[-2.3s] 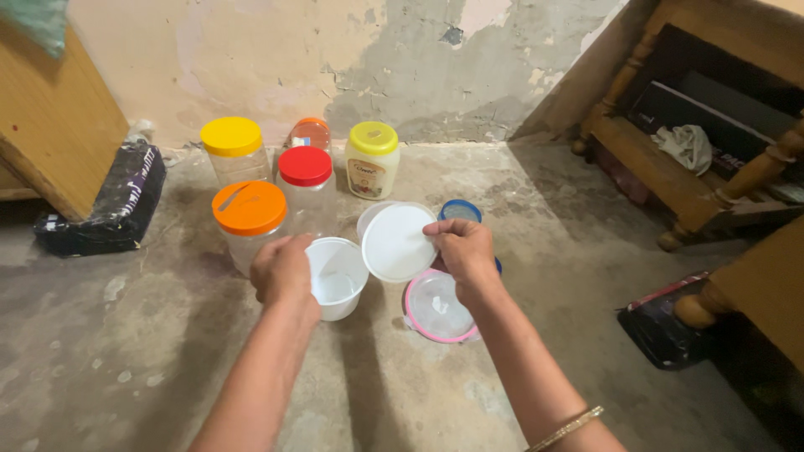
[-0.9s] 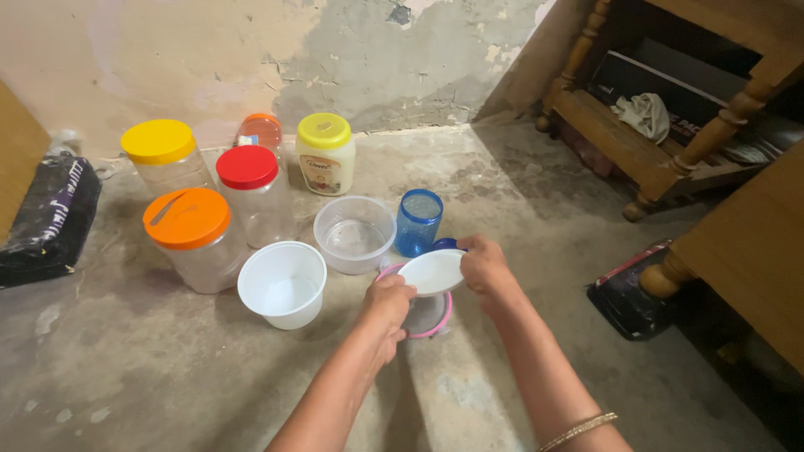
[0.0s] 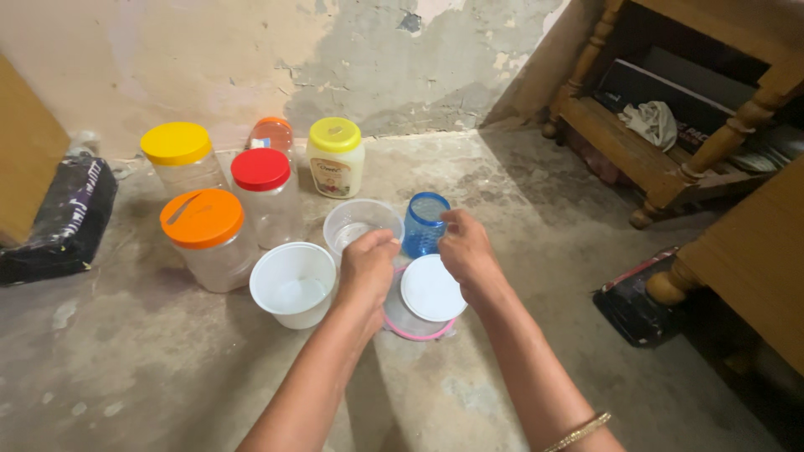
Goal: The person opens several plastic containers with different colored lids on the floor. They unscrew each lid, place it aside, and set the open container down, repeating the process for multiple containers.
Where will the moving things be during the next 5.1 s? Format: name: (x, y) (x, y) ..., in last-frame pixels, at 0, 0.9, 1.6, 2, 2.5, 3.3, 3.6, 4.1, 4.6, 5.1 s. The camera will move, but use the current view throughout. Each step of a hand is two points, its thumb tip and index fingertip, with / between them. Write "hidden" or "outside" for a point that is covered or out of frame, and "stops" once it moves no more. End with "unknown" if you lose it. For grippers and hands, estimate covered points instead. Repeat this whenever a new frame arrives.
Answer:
left hand: (395, 242)/(396, 233) (275, 206)/(275, 191) (180, 192)/(179, 181) (179, 194)/(176, 184) (186, 198)/(181, 188) (263, 173)/(254, 164) (297, 167)/(284, 156) (312, 178)/(298, 167) (309, 173)/(295, 164) (306, 161)/(293, 154)
right hand: (447, 244)/(445, 216) (365, 217)/(370, 186) (295, 223)/(297, 176) (288, 215)/(293, 170) (284, 186)/(289, 140) (351, 181)/(368, 146) (375, 180)/(393, 144) (379, 174)/(403, 144) (395, 175)/(415, 151) (407, 167)/(430, 148)

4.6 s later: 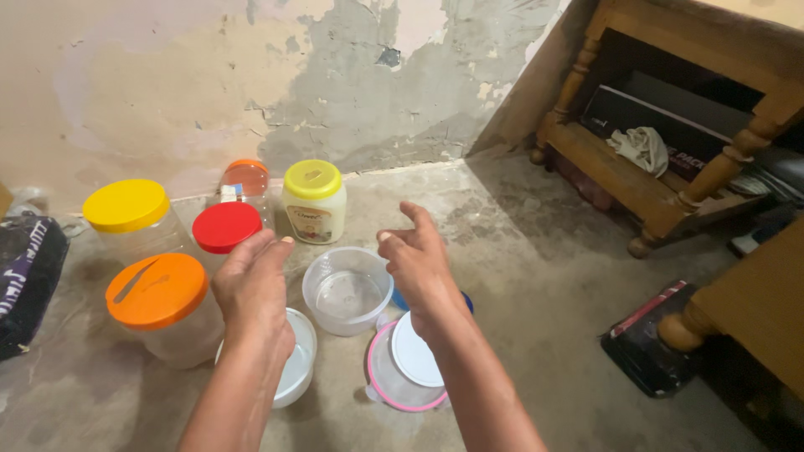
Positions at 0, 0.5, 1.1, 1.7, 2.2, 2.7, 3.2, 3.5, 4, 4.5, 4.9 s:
left hand: (286, 243)/(272, 229) (283, 228)/(269, 218) (274, 217)/(261, 208) (274, 213)/(258, 204) (260, 213)/(248, 203) (266, 205)/(253, 195) (268, 197)/(259, 180) (273, 187)/(261, 173) (276, 180)/(265, 166) (278, 177)/(266, 163) (285, 180)/(273, 165)
right hand: (385, 238)/(404, 206) (397, 228)/(421, 201) (392, 216)/(411, 189) (378, 221)/(382, 195) (364, 217)/(356, 197) (347, 206)/(352, 182) (338, 197)/(362, 165) (326, 194)/(351, 162) (319, 182)/(343, 149) (314, 182)/(341, 151) (304, 178)/(335, 148)

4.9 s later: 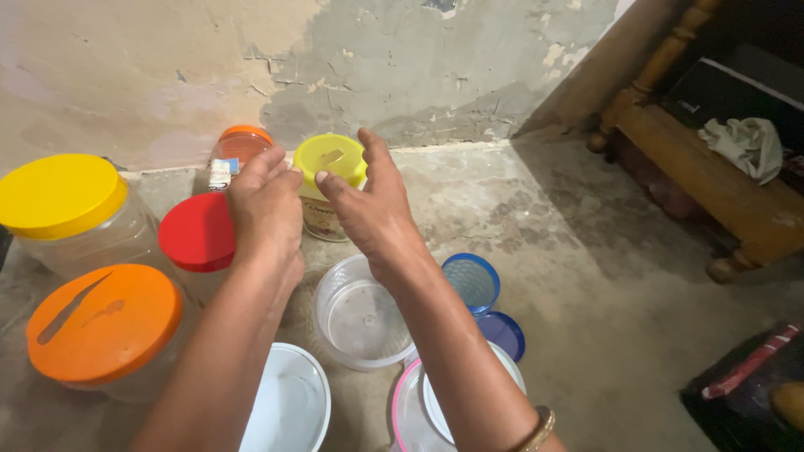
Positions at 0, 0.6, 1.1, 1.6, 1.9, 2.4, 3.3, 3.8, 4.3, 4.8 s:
cream labelled jar with yellow-green lid: (330, 188) (329, 187) (331, 188) (330, 185) (336, 190) (347, 174) (336, 149) (247, 195) (175, 283) (111, 381)
left hand: (294, 172)/(279, 147) (304, 170)/(285, 148) (312, 173)/(285, 152) (313, 172)/(294, 149) (314, 168)/(300, 150) (334, 137)/(326, 128) (301, 102)/(263, 86) (110, 123)/(163, 133) outside/(112, 186) outside/(103, 286)
right hand: (321, 175)/(364, 131) (317, 174)/(365, 133) (320, 174)/(372, 142) (318, 170)/(373, 141) (332, 177)/(377, 147) (325, 190)/(380, 132) (357, 140)/(400, 129) (384, 154)/(343, 167) (293, 172)/(309, 162) (40, 422)/(183, 251)

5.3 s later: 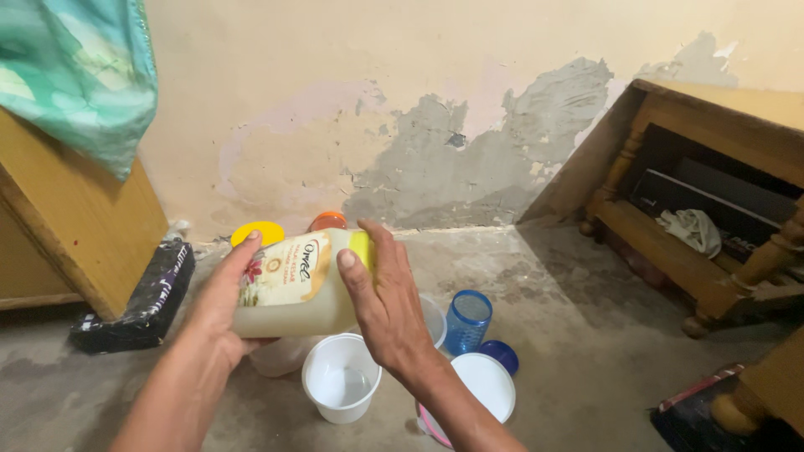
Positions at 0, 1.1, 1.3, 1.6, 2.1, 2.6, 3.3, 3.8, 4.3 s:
cream labelled jar with yellow-green lid: (303, 284) (336, 280) (337, 283) (338, 274) (332, 261) (332, 267) (329, 268) (321, 259) (338, 273)
left hand: (254, 237)/(283, 253) (297, 242)/(298, 246) (298, 245)/(302, 250) (303, 232)/(305, 243) (287, 217)/(305, 231) (289, 223)/(309, 238) (287, 226)/(314, 242) (276, 218)/(299, 237) (293, 221)/(304, 231)
right hand: (348, 255)/(366, 223) (395, 226)/(387, 253) (394, 230)/(386, 260) (401, 228)/(376, 262) (374, 207)/(391, 208) (370, 215)/(391, 212) (363, 218)/(387, 211) (366, 221)/(381, 207) (395, 213)/(388, 220)

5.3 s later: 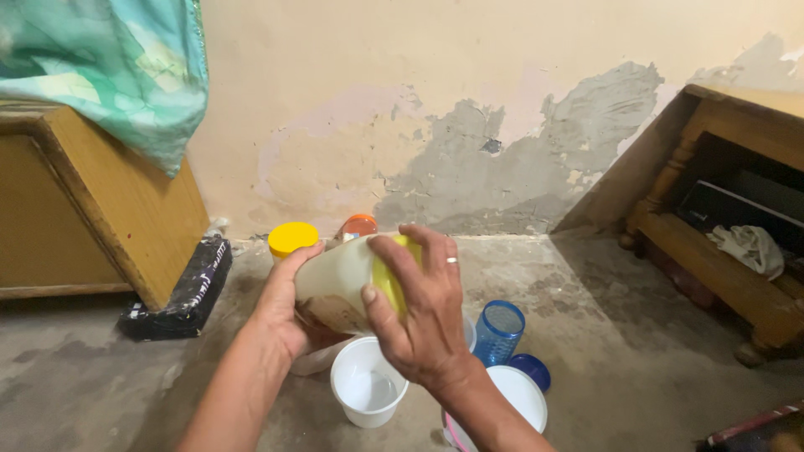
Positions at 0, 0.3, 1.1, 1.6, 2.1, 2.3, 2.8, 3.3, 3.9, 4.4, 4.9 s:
cream labelled jar with yellow-green lid: (356, 285) (363, 282) (357, 296) (359, 286) (367, 293) (363, 292) (354, 299) (344, 293) (345, 282) (350, 262) (365, 263)
left hand: (316, 244)/(340, 255) (314, 241)/(337, 247) (327, 256)/(350, 262) (321, 249)/(336, 251) (337, 243)/(361, 261) (334, 240)/(361, 257) (327, 247)/(356, 266) (310, 243)/(337, 257) (304, 238)/(324, 254) (312, 206)/(309, 239) (349, 216)/(323, 230)
right hand: (369, 291)/(378, 240) (409, 241)/(411, 236) (398, 264)/(404, 245) (388, 277)/(419, 221) (416, 236)/(424, 242) (397, 238)/(424, 232) (387, 254)/(415, 234) (370, 251)/(391, 228) (384, 221)/(381, 220) (408, 200)/(385, 221) (436, 198)/(415, 218)

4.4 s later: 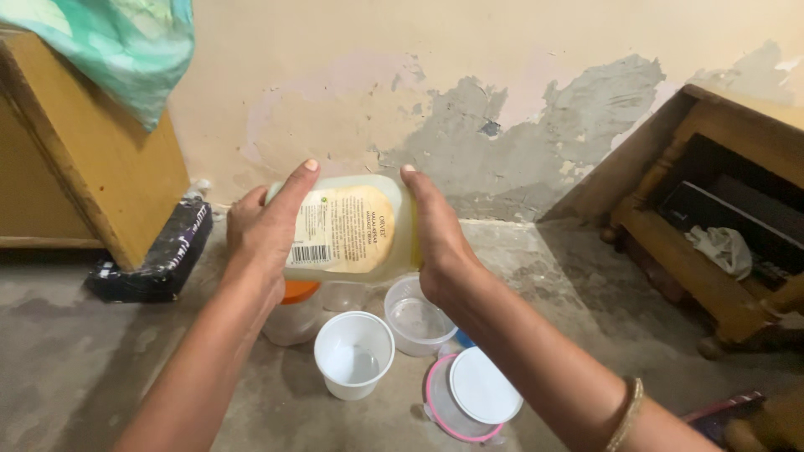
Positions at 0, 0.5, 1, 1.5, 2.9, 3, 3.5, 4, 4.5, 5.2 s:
cream labelled jar with yellow-green lid: (345, 229) (361, 230) (383, 214) (346, 240) (331, 258) (332, 252) (349, 254) (341, 249) (346, 252) (346, 257)
left hand: (311, 166)/(303, 202) (351, 177)/(320, 193) (382, 166)/(341, 174) (318, 192)/(304, 200) (286, 203)/(303, 228) (288, 197)/(306, 222) (305, 203)/(329, 223) (303, 202)/(331, 218) (303, 203)/(331, 220) (305, 213)/(335, 224)
right hand: (411, 169)/(383, 190) (439, 169)/(413, 190) (462, 159)/(433, 176) (419, 176)/(398, 198) (372, 201)/(371, 195) (386, 190)/(384, 175) (391, 190)/(401, 185) (384, 200)/(383, 170) (394, 181)/(394, 180) (376, 190)/(395, 190)

